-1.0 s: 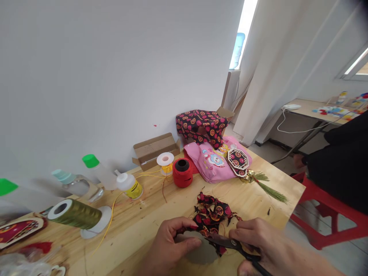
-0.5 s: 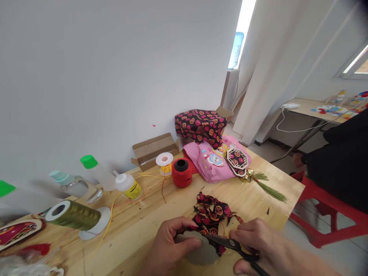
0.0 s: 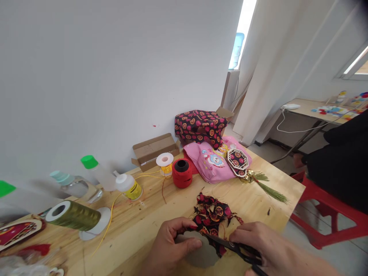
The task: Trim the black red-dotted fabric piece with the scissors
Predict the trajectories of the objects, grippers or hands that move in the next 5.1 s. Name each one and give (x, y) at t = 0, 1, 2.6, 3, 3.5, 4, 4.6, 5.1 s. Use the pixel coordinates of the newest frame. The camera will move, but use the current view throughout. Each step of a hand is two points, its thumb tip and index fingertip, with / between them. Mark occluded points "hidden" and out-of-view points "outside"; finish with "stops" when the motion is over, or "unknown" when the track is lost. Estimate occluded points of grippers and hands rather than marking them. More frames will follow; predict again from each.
black-handled scissors: (232, 246) (228, 242) (239, 241) (233, 236) (236, 238) (237, 239) (238, 238) (239, 236)
black red-dotted fabric piece on scalloped backing: (202, 241) (203, 241) (205, 236) (207, 232) (207, 235) stops
left hand: (200, 243)/(195, 229) (209, 239)/(198, 228) (206, 237)/(204, 223) (210, 232)/(204, 220) (208, 238)/(209, 221) (211, 240)/(210, 223) (209, 243)/(212, 221) (206, 241)/(215, 222)
right hand: outside/(230, 252) (223, 263)/(230, 252) outside/(237, 247) outside/(228, 241) (239, 274)/(233, 244) (243, 274)/(238, 249) (241, 270)/(239, 244) outside/(243, 247)

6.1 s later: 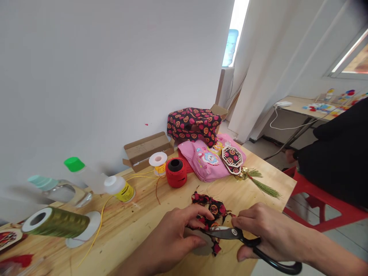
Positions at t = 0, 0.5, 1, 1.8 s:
left hand: (201, 247)/(214, 223) (204, 245)/(214, 223) (203, 248)/(216, 226) (208, 253)/(219, 231)
right hand: (238, 263)/(238, 239) (244, 274)/(239, 238) outside/(238, 241) (242, 265)/(239, 238)

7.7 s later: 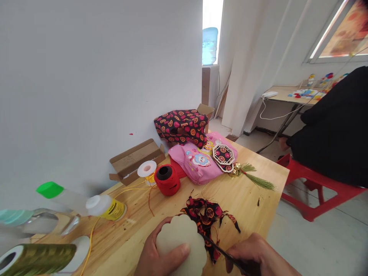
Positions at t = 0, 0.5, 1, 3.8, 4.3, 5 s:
black-handled scissors: hidden hidden (229, 259) (222, 264) (223, 262) (229, 242)
black red-dotted fabric piece on scalloped backing: (183, 245) (183, 247) (184, 246) (189, 255) (189, 252) (190, 247)
left hand: (190, 241)/(175, 221) (190, 244)/(174, 221) (193, 244)/(177, 221) (189, 246)/(181, 227) unknown

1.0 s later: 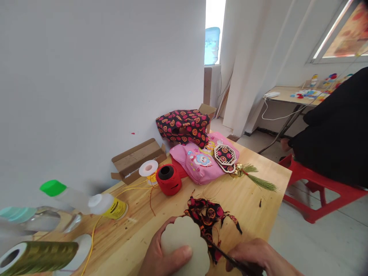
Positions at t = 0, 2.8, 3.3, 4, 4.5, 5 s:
black-handled scissors: (231, 260) (224, 265) (224, 263) (231, 243) (230, 246) (228, 240)
black red-dotted fabric piece on scalloped backing: (186, 246) (191, 255) (191, 252) (192, 247) stops
right hand: outside outside outside (236, 274)/(229, 263) (241, 275)/(227, 245) (223, 263)/(229, 256)

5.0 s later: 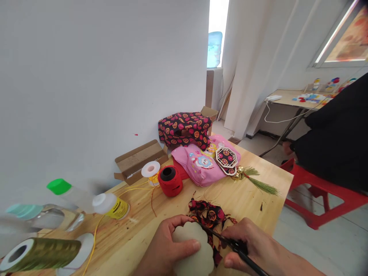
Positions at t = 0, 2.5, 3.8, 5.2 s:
black-handled scissors: (229, 242) (226, 252) (231, 243) (212, 216)
black red-dotted fabric piece on scalloped backing: (193, 249) (174, 260) (186, 253) (189, 253)
left hand: (201, 242)/(191, 221) (187, 263)/(184, 251) (194, 246)/(190, 233) (195, 252)/(195, 232)
right hand: (224, 265)/(230, 258) outside/(218, 244) (229, 259)/(227, 237) (200, 239)/(199, 225)

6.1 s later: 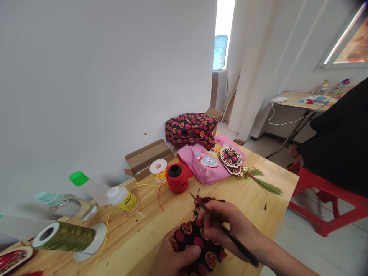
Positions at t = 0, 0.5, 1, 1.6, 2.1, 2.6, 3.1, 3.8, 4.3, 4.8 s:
black-handled scissors: (214, 219) (219, 212) (222, 232) (229, 237) (230, 236) (231, 236) (229, 232) (233, 227) (219, 233) (210, 223)
black red-dotted fabric piece on scalloped backing: (194, 246) (193, 243) (188, 242) (187, 241) (188, 242) (190, 243) (190, 243) (191, 244) (204, 256) (190, 242)
left hand: (202, 247)/(201, 239) (199, 241)/(197, 238) (192, 231)/(187, 221) (192, 228)/(183, 223) (195, 230)/(185, 224) (196, 231)/(186, 225) (195, 233)/(188, 218) (195, 240)/(193, 221) (197, 237)/(199, 222) (192, 233)/(188, 227)
right hand: (207, 231)/(201, 223) (210, 220)/(207, 217) (218, 254)/(216, 229) (226, 254)/(224, 234) (225, 250)/(228, 238) (226, 250)/(232, 244) (226, 241)/(230, 234) (231, 243)/(229, 226) (218, 258)/(210, 233) (208, 241)/(203, 223)

